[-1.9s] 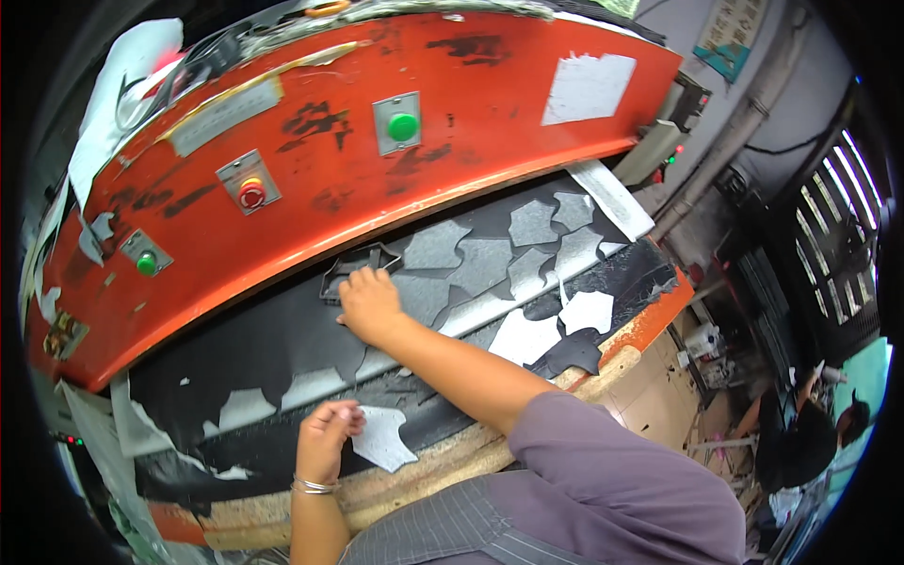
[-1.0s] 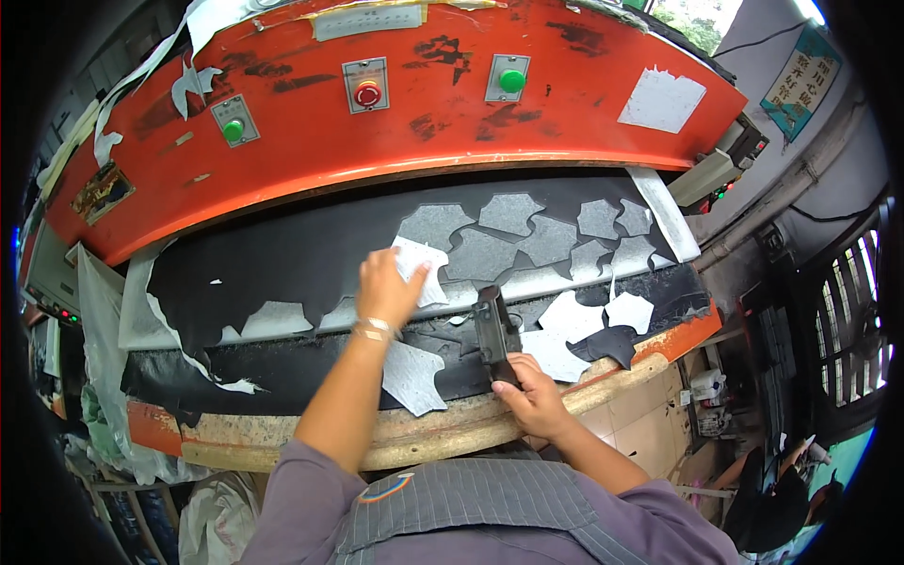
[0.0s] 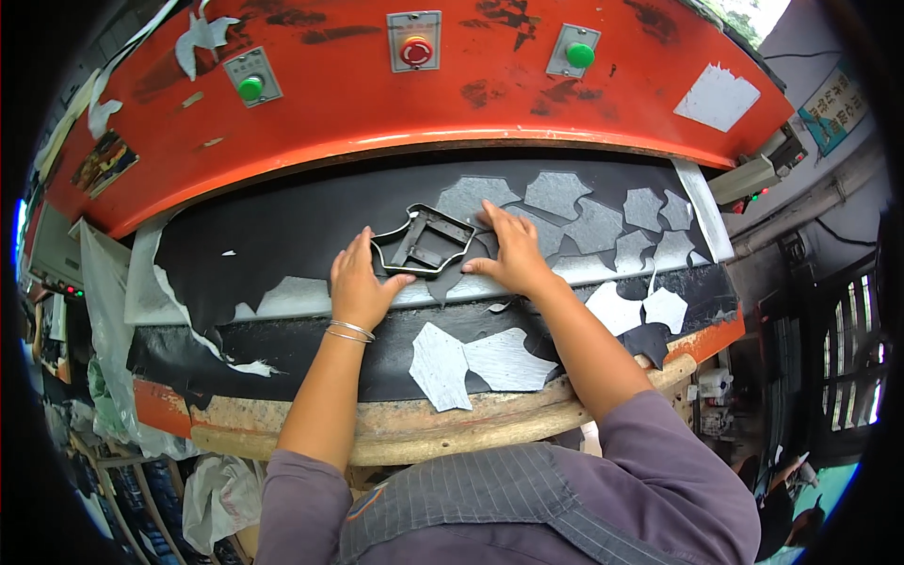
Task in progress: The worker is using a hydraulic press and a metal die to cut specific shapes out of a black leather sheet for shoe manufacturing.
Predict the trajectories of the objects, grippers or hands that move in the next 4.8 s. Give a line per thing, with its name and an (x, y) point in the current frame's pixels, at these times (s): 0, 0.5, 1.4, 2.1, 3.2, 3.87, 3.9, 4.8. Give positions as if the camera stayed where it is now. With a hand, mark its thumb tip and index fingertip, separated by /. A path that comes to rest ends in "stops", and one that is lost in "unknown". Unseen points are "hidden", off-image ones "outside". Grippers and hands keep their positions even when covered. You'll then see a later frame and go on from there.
metal cutting die: (422, 242) (424, 235) (430, 241) hidden (409, 265) (476, 346) (466, 319) (389, 202)
gray cut leather piece: hidden hidden hidden hidden hidden (408, 417) (408, 417) (397, 332)
left hand: (407, 279)/(366, 229) (403, 273)/(369, 230) (383, 262)/(336, 216) (375, 372)/(364, 374) (367, 286)/(395, 284) (433, 412)/(429, 414) (439, 435)/(430, 432) (405, 241)/(341, 198)
right hand: (465, 267)/(480, 213) (463, 258)/(480, 218) (491, 240)/(526, 184) (462, 379)/(463, 335) (410, 268)/(438, 271) (464, 362)/(465, 340) (466, 351)/(470, 321) (437, 210)/(439, 185)

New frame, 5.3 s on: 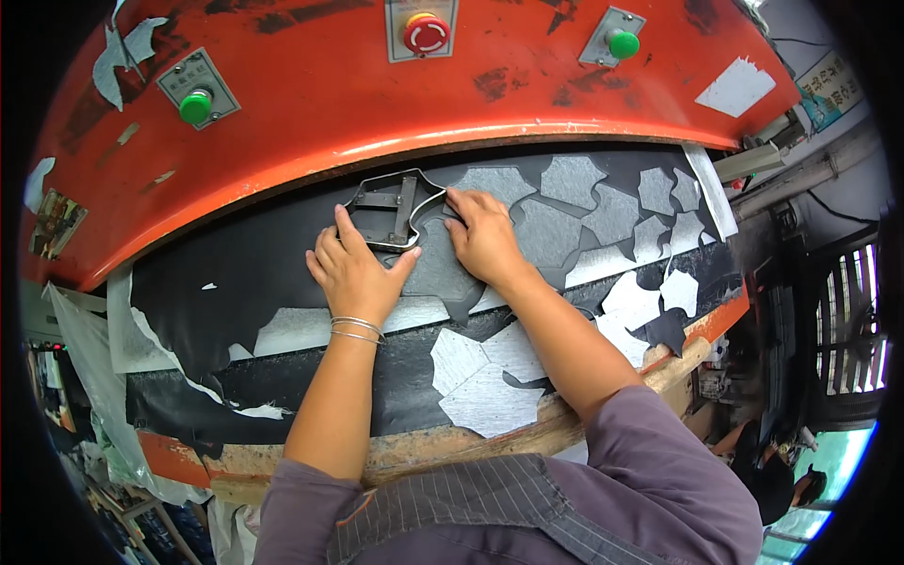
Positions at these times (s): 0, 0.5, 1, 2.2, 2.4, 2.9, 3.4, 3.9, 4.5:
metal cutting die: (391, 209) (366, 224) hidden (407, 206) (441, 276) (408, 334) (332, 268) (336, 254) (308, 264)
black cut leather piece: hidden hidden hidden hidden (428, 318) (422, 382) (451, 401) stops
left hand: (411, 255)/(336, 208) (161, 203)/(176, 204) (374, 401)/(364, 396) (308, 248)/(339, 244) (390, 259)/(434, 257) (428, 394)/(430, 402) (310, 319)/(270, 281) (327, 303)/(269, 256) (315, 301)/(255, 253)
right hand: (450, 224)/(451, 192) (716, 56)/(716, 41) (432, 401)/(427, 346) (361, 230)/(374, 229) (454, 327)/(444, 317) (455, 374)/(439, 361) (381, 292)/(362, 276) (379, 265)/(360, 231) (373, 252)/(355, 217)

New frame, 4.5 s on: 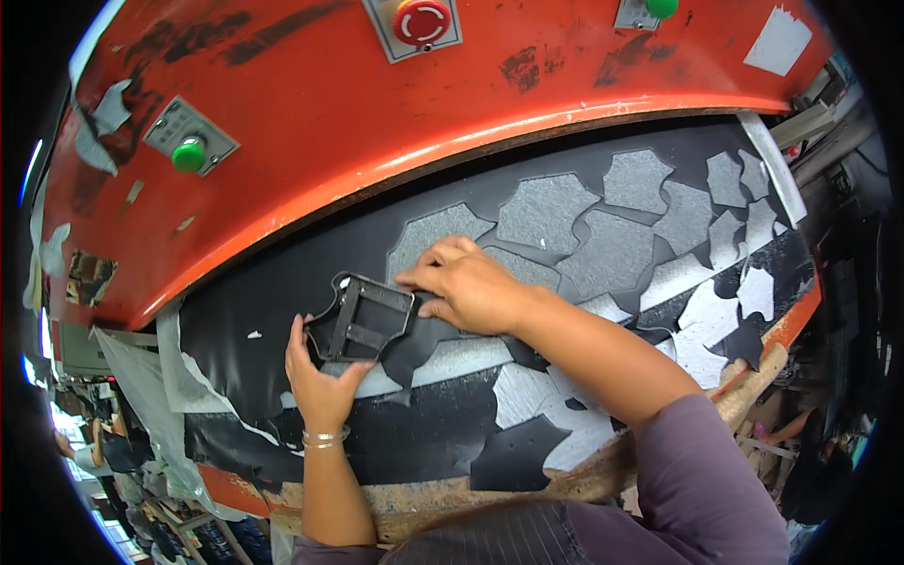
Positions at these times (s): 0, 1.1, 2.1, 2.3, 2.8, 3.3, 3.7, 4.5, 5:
metal cutting die: (359, 319) (380, 307) (393, 306) (393, 306) (393, 306) (393, 306) (397, 318) (391, 268) (363, 268)
left hand: (369, 363)/(298, 319) (356, 362)/(307, 320) (155, 329)/(161, 332) (160, 285)/(161, 323) (374, 546)/(374, 542) (392, 541)/(394, 536) (294, 401)/(311, 383) (385, 466)/(358, 415) (351, 342)/(273, 303)
right hand: (427, 313)/(402, 276) (431, 310)/(412, 292) (790, 25)/(784, 17) unknown

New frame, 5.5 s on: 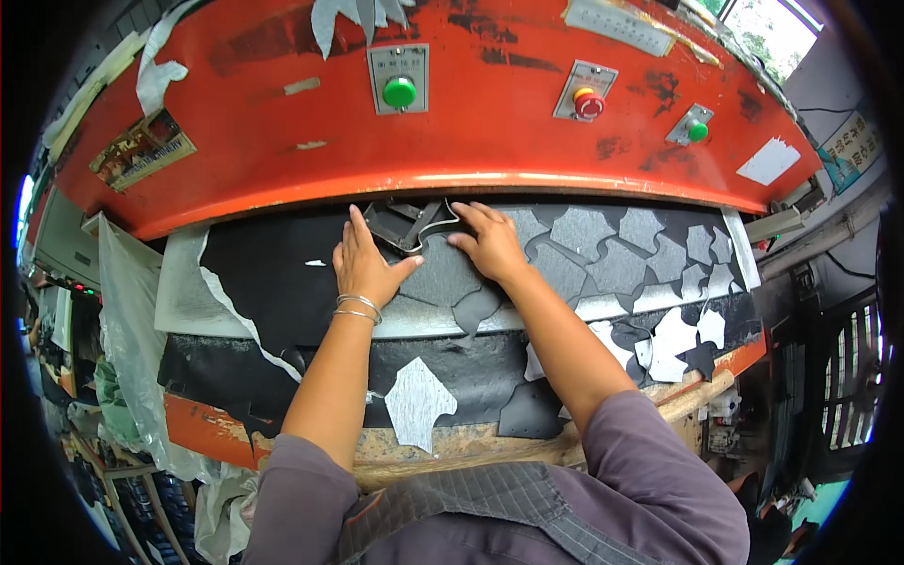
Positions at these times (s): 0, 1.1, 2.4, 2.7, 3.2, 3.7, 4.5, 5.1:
metal cutting die: (410, 225) hidden (489, 343) (447, 316) (383, 275) (368, 273) (362, 286) (359, 274)
gray cut leather piece: hidden hidden (452, 364) (405, 433) (371, 415) stops
left hand: (416, 261)/(351, 208) (428, 482)/(416, 482) (448, 343)/(465, 337) (400, 424)/(395, 391) (362, 349)/(328, 310) (375, 324)/(317, 277) (358, 332)/(313, 275) (367, 322)/(314, 271)
right hand: (458, 232)/(459, 208) (465, 501)/(465, 475) (466, 405)/(457, 378) (454, 373)/(445, 366) (399, 319)/(376, 308) (398, 303)/(401, 260) (394, 304)/(397, 262) (396, 264)/(391, 238)

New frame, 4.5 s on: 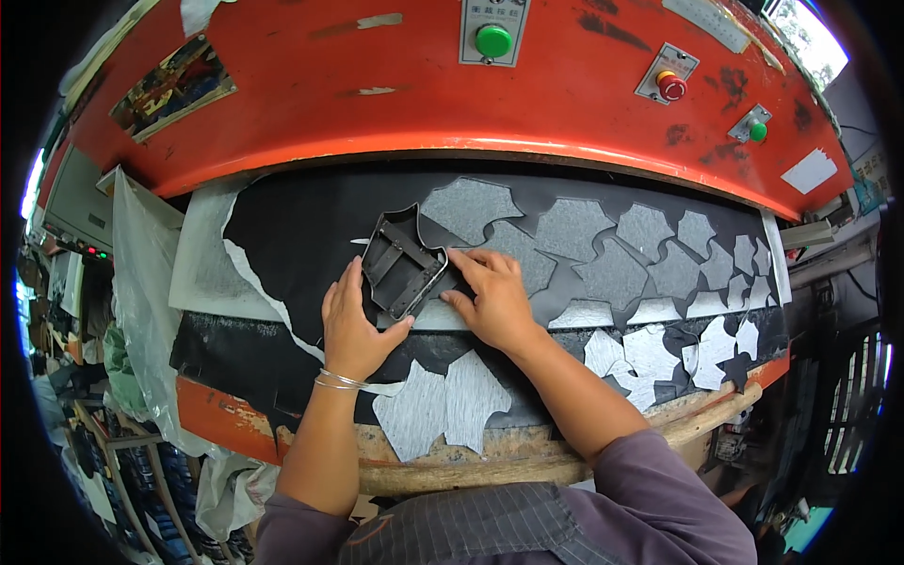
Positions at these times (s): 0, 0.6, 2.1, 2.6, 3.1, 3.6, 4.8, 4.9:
left hand: (406, 322)/(356, 258) (418, 313)/(358, 254) (381, 309)/(374, 284) (373, 307)/(371, 282) (366, 299)/(345, 271) (386, 308)/(346, 267) (668, 223)/(633, 221) (652, 192)/(613, 202)
right hand: (451, 295)/(457, 249) (455, 250)/(450, 220) (459, 265)/(445, 213) (460, 266)/(446, 213) (449, 262)/(449, 216) (463, 255)/(459, 224) (839, 197)/(838, 200) (841, 200)/(841, 204)

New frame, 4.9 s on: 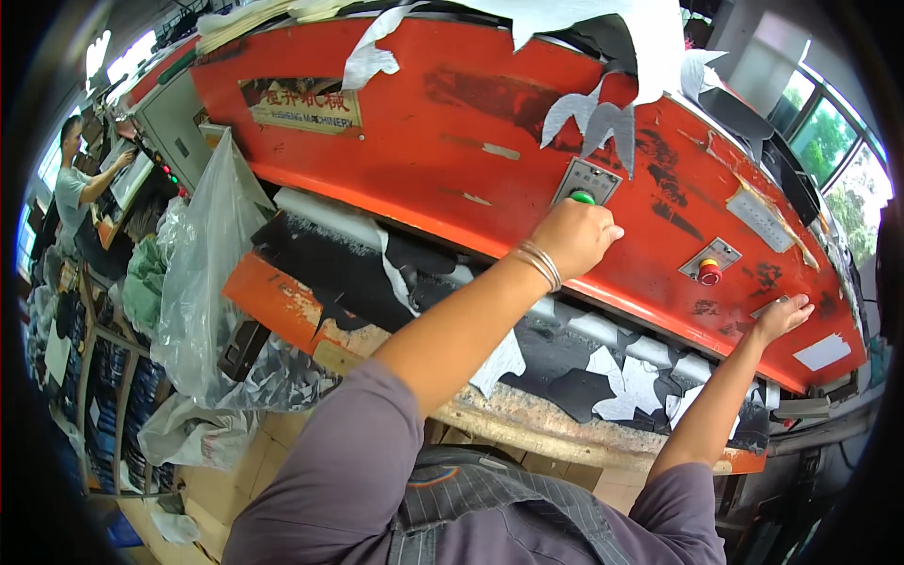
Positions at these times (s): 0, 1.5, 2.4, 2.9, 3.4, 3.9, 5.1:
metal cutting die: hidden (485, 323) (425, 343) (495, 309) (426, 270) (402, 237) (402, 233)
black leather sheet: (421, 266) (421, 266) (421, 266) (421, 266) (413, 230) (413, 215) (408, 194)
gray cut leather piece: hidden (496, 345) (434, 350) (452, 359) stops
left hand: (626, 230)/(607, 234) (464, 349)/(464, 295) (420, 348)/(418, 348) (353, 216)/(353, 220) (373, 205)/(358, 205) (377, 186)/(364, 192) (365, 264)/(358, 236)
right hand: (804, 295)/(811, 306) (482, 330)/(494, 336) (415, 341)/(427, 347) (511, 281)/(501, 264) (451, 250)/(454, 247) (425, 271)/(438, 224) (442, 237)/(442, 220)

